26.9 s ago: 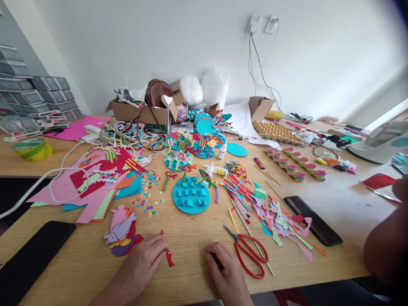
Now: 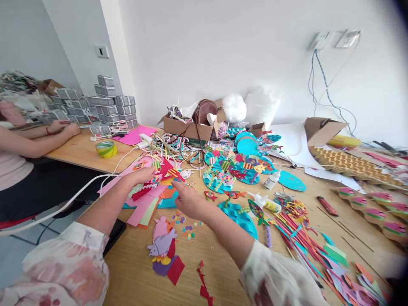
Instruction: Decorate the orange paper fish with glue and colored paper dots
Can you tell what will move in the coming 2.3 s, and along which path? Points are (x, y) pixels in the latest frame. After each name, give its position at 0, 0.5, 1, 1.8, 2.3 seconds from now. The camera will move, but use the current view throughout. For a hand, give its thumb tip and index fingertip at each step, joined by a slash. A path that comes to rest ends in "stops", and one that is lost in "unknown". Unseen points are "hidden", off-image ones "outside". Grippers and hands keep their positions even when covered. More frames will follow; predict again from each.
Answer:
red paper sheet with cutouts: (152, 182) (154, 182) (152, 181) (161, 183) (161, 183)
left hand: (157, 178)/(156, 175) (157, 177)/(156, 175) (156, 162)/(156, 162) (171, 162)/(169, 159) (198, 161)/(194, 166)

